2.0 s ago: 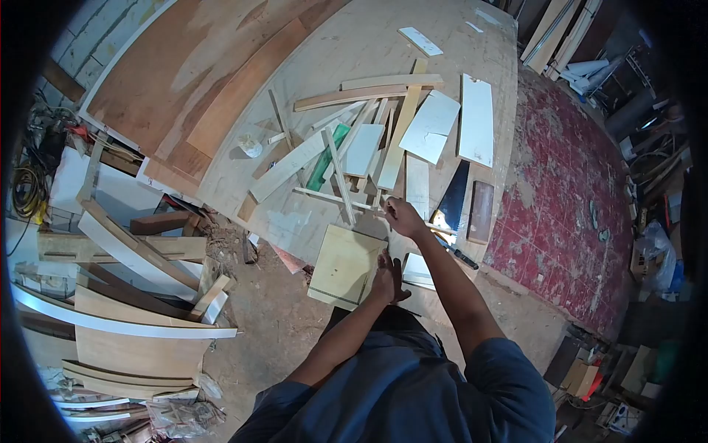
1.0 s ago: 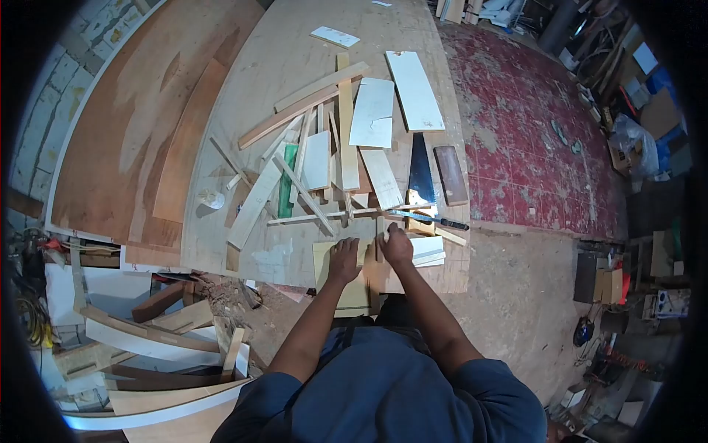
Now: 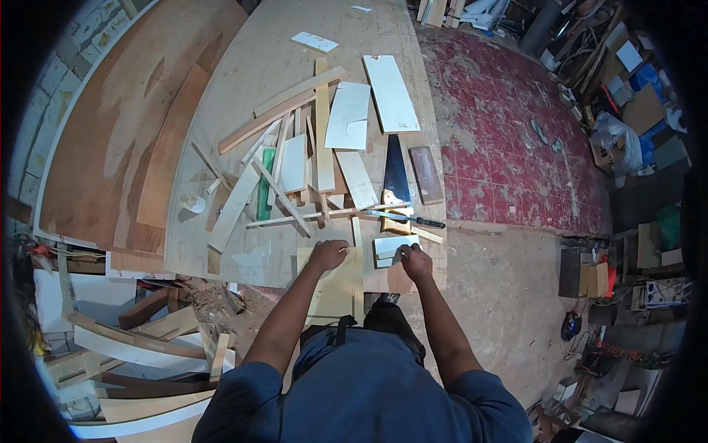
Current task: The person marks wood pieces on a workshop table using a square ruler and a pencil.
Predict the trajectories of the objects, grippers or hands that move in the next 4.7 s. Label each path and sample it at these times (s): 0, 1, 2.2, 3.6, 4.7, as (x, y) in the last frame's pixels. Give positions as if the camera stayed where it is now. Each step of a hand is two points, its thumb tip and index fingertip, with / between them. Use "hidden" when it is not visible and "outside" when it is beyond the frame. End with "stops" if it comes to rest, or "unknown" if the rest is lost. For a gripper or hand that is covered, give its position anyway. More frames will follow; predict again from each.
square plywood panel: (332, 284) (355, 282) stops
dark marking pencil: (406, 253) (448, 247) (396, 266) (392, 266) (404, 266)
short pale wood strip: (394, 254) (440, 248) stops
left hand: (347, 251)/(346, 249) (367, 243)/(363, 243) (369, 242)/(374, 238) (380, 253)/(378, 237) (379, 253)/(378, 234)
right hand: (403, 257)/(402, 250) (444, 249)/(445, 245) (398, 270)/(389, 253) (384, 271)/(383, 249) (404, 265)/(402, 263)

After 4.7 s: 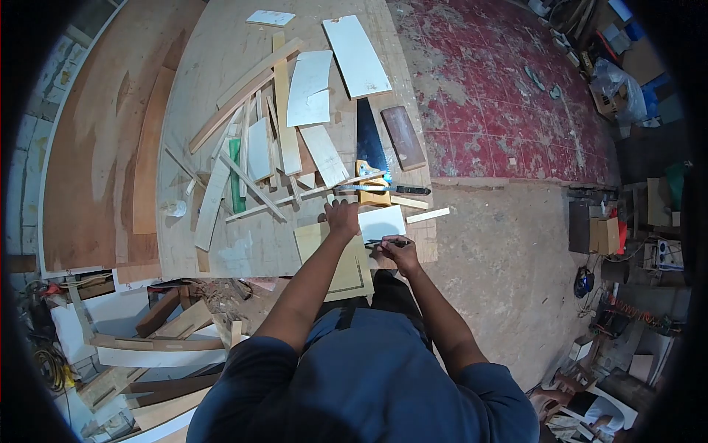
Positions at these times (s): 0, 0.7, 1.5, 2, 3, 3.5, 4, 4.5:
right hand: (384, 241)/(382, 239) (380, 244)/(380, 244) (366, 249)/(367, 247) (370, 245)/(371, 245) (371, 248)/(374, 247) (369, 247)/(371, 247) (366, 249)/(368, 247) (377, 246)/(379, 244)

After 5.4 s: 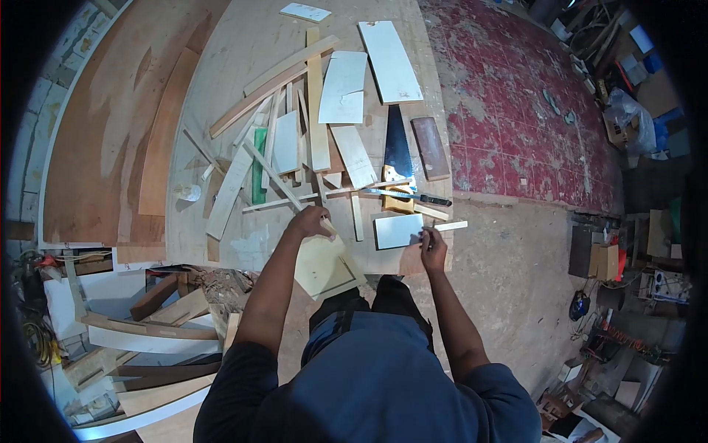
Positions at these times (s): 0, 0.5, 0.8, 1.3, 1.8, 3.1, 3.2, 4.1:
green transparent ruler: (259, 166) (259, 166) (259, 166) (257, 157) (195, 225) (336, 251) stops
dark marking pencil: (426, 240) (397, 231) (339, 252) (362, 266) (375, 273) (352, 258) (351, 256) (343, 255)
left hand: (332, 239)/(328, 222) (332, 238)/(326, 221) (281, 225)/(271, 217) (256, 186)/(250, 186) (193, 246)/(190, 247) (337, 259)/(327, 231) (335, 258)/(325, 229) (335, 222)/(330, 206)
right hand: (425, 231)/(423, 227) (391, 232)/(393, 223) (341, 274)/(333, 258) (358, 282)/(354, 267) (371, 288)/(367, 274) (353, 277)/(347, 264) (352, 276)/(347, 263) (344, 275)/(338, 261)

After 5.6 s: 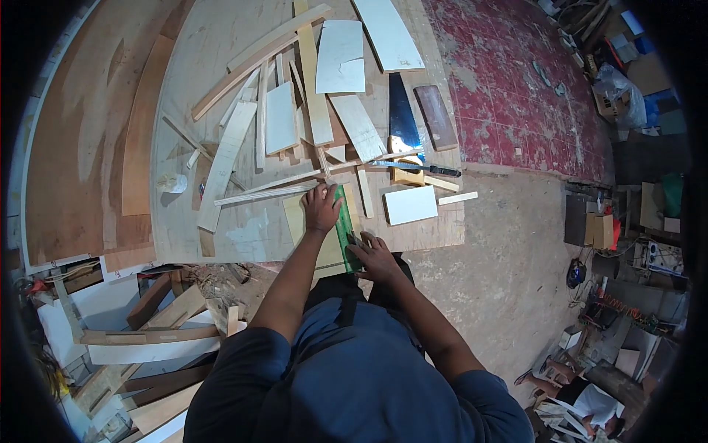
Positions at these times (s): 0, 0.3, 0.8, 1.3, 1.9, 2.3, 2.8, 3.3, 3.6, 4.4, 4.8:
dark marking pencil: (353, 239) (352, 238) (352, 239) (360, 231) (368, 227) (373, 204) (373, 205) (354, 204) (352, 205) (353, 220) (359, 239)
right hand: (358, 274)/(349, 245) (359, 274)/(349, 245) (358, 274)/(348, 245) (363, 237)/(362, 228) (362, 224)/(361, 208) (385, 202)/(372, 199) (385, 204)/(373, 200) (352, 207)/(353, 190) (351, 210)/(350, 190) (354, 225)/(351, 208) (360, 245)/(357, 227)

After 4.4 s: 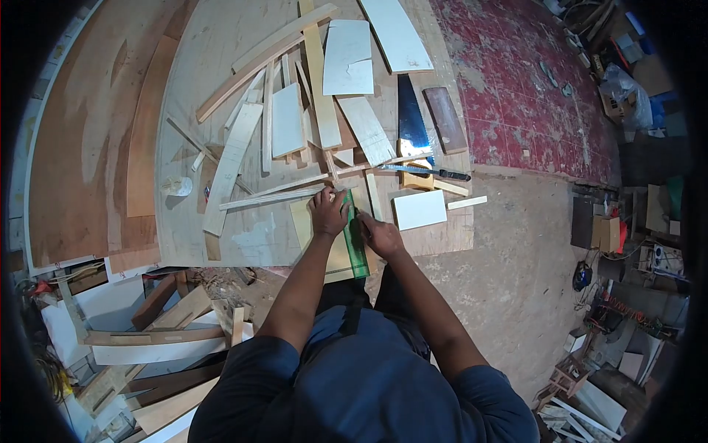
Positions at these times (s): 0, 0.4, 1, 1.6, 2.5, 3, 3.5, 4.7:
dark marking pencil: (362, 225) (367, 245) (364, 235) (362, 228) (377, 240) (369, 242) stops
left hand: (347, 204)/(344, 190) (348, 204)/(344, 190) (348, 204)/(344, 190) (348, 204)/(344, 191) (353, 219)/(345, 190) unknown
right hand: (363, 230)/(360, 213) (368, 250)/(365, 233) (360, 239)/(362, 227) (358, 231)/(360, 218) (372, 234)/(374, 226) (363, 237)/(366, 230) stops

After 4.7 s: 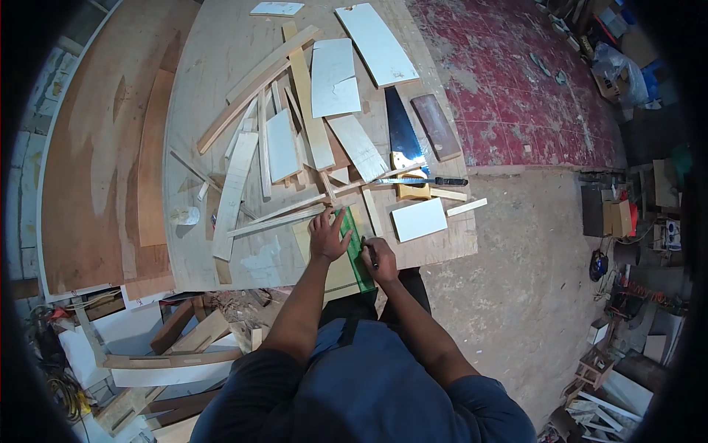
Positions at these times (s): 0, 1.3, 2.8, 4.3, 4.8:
green transparent ruler: (356, 250) (355, 250) (245, 244) (265, 222) (265, 222)
dark marking pencil: (371, 253) (375, 250) (364, 248) (444, 241) hidden
left hand: (350, 232)/(343, 208) (350, 231)/(343, 208) (261, 235)/(263, 218) (320, 295)/(316, 295) (310, 292)/(310, 287)
right hand: (366, 249)/(368, 242) (369, 246)/(372, 240) (365, 267)/(355, 247) (440, 245)/(441, 238) (470, 213)/(476, 197)

